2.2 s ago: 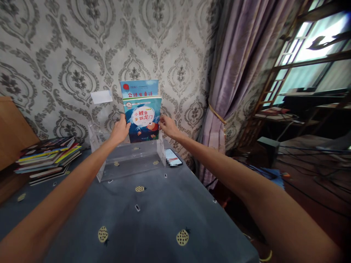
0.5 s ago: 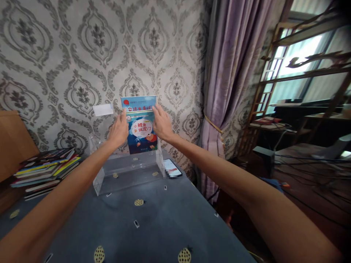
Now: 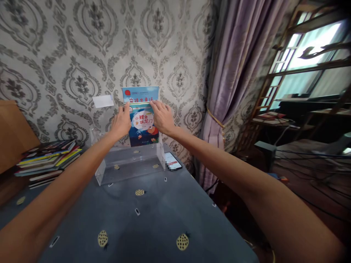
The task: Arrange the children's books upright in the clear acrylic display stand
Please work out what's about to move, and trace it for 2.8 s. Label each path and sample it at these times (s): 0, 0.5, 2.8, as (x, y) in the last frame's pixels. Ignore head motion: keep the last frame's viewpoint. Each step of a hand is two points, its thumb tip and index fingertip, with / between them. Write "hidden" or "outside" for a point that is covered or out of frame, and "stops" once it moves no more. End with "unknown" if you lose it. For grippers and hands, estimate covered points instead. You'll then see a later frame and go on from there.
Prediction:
left hand: (128, 117)/(128, 103) (124, 173)/(131, 169) unknown
right hand: (156, 114)/(149, 103) (145, 175)/(137, 177) (108, 213)/(103, 219)

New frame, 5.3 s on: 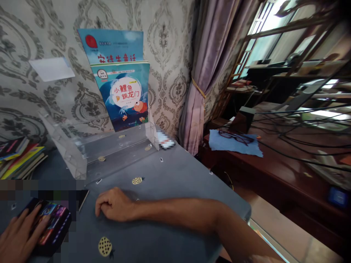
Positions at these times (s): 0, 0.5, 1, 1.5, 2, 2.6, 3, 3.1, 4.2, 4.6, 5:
black book with colorful pictures and barcode: hidden hidden (55, 239) (60, 254) (70, 250) (131, 219) (144, 212) (146, 209) (142, 190) (143, 190) (145, 197)
right hand: (105, 207)/(97, 217) (106, 205)/(98, 215) (106, 202)/(95, 213) (100, 205)/(91, 213) (104, 202)/(93, 206) (144, 173)/(139, 171) (149, 171)/(144, 170) (150, 171)/(145, 170) (153, 172)/(143, 172) stops

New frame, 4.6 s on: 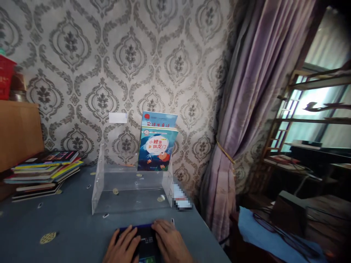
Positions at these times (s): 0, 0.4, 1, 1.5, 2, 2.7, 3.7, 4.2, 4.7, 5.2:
black book with colorful pictures and barcode: (141, 253) outside outside outside outside outside outside outside stops
left hand: (132, 246)/(140, 238) (132, 251)/(141, 237) (126, 239)/(132, 231) (125, 241)/(132, 230) (127, 241)/(132, 232) (127, 242)/(131, 232) (145, 243)/(146, 237) (139, 242)/(143, 234) (136, 238)/(143, 231) (139, 237)/(143, 232)
right hand: (160, 235)/(149, 229) (158, 232)/(150, 228) (156, 232)/(149, 222) (136, 243)/(126, 231) (150, 236)/(142, 225) (150, 236)/(144, 228) (149, 245)/(141, 231) unknown

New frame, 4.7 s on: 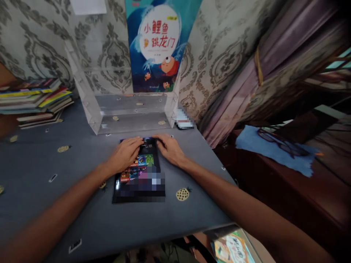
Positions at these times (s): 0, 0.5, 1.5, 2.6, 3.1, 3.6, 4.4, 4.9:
black book with colorful pictures and barcode: (137, 167) (137, 167) (138, 167) (122, 162) (122, 162) (122, 163) (122, 163) (128, 160)
left hand: (139, 148)/(145, 144) (141, 148)/(146, 145) (155, 164)/(157, 156) (148, 158)/(145, 149) (146, 155)/(145, 152) (146, 155)/(143, 153) (145, 155)/(142, 147) (140, 151)/(137, 146)
right hand: (158, 142)/(150, 139) (159, 142)/(150, 139) (160, 144)/(152, 140) (160, 143)/(150, 140) (161, 143)/(151, 138) (162, 142)/(151, 138) (157, 151)/(148, 148) (151, 142)/(141, 139)

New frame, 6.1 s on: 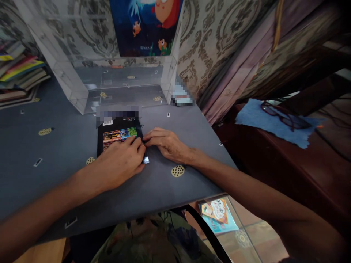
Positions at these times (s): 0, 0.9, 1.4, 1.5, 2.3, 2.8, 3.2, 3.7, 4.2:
left hand: (144, 161)/(142, 150) (144, 153)/(140, 148) (144, 154)/(140, 148) (143, 155)/(140, 148) (134, 128)/(140, 123) (125, 150)/(134, 144) (98, 178)/(107, 163) (99, 178)/(107, 164) (103, 176)/(107, 163)
right hand: (155, 141)/(144, 149) (154, 140)/(143, 148) (154, 141)/(145, 152) (154, 143)/(146, 154) (154, 147)/(146, 154) (152, 148)/(145, 155) (127, 178)/(112, 174) (137, 181)/(124, 173) (151, 169)/(139, 167)

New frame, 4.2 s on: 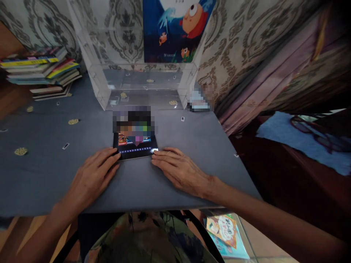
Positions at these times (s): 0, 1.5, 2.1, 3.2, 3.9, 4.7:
black book with colorful pictures and barcode: (135, 134) (137, 133) (136, 130) (130, 138) (129, 139) (123, 147)
left hand: (118, 166)/(121, 156) (148, 153)/(150, 144) (147, 148)/(150, 141) (146, 120)/(150, 117) (143, 119)/(150, 115) (152, 132)/(151, 122)
right hand: (161, 167)/(150, 164) (168, 140)/(157, 134) (161, 149)/(152, 146) (162, 150)/(151, 146) (153, 122)/(146, 117) (155, 118)/(149, 121)

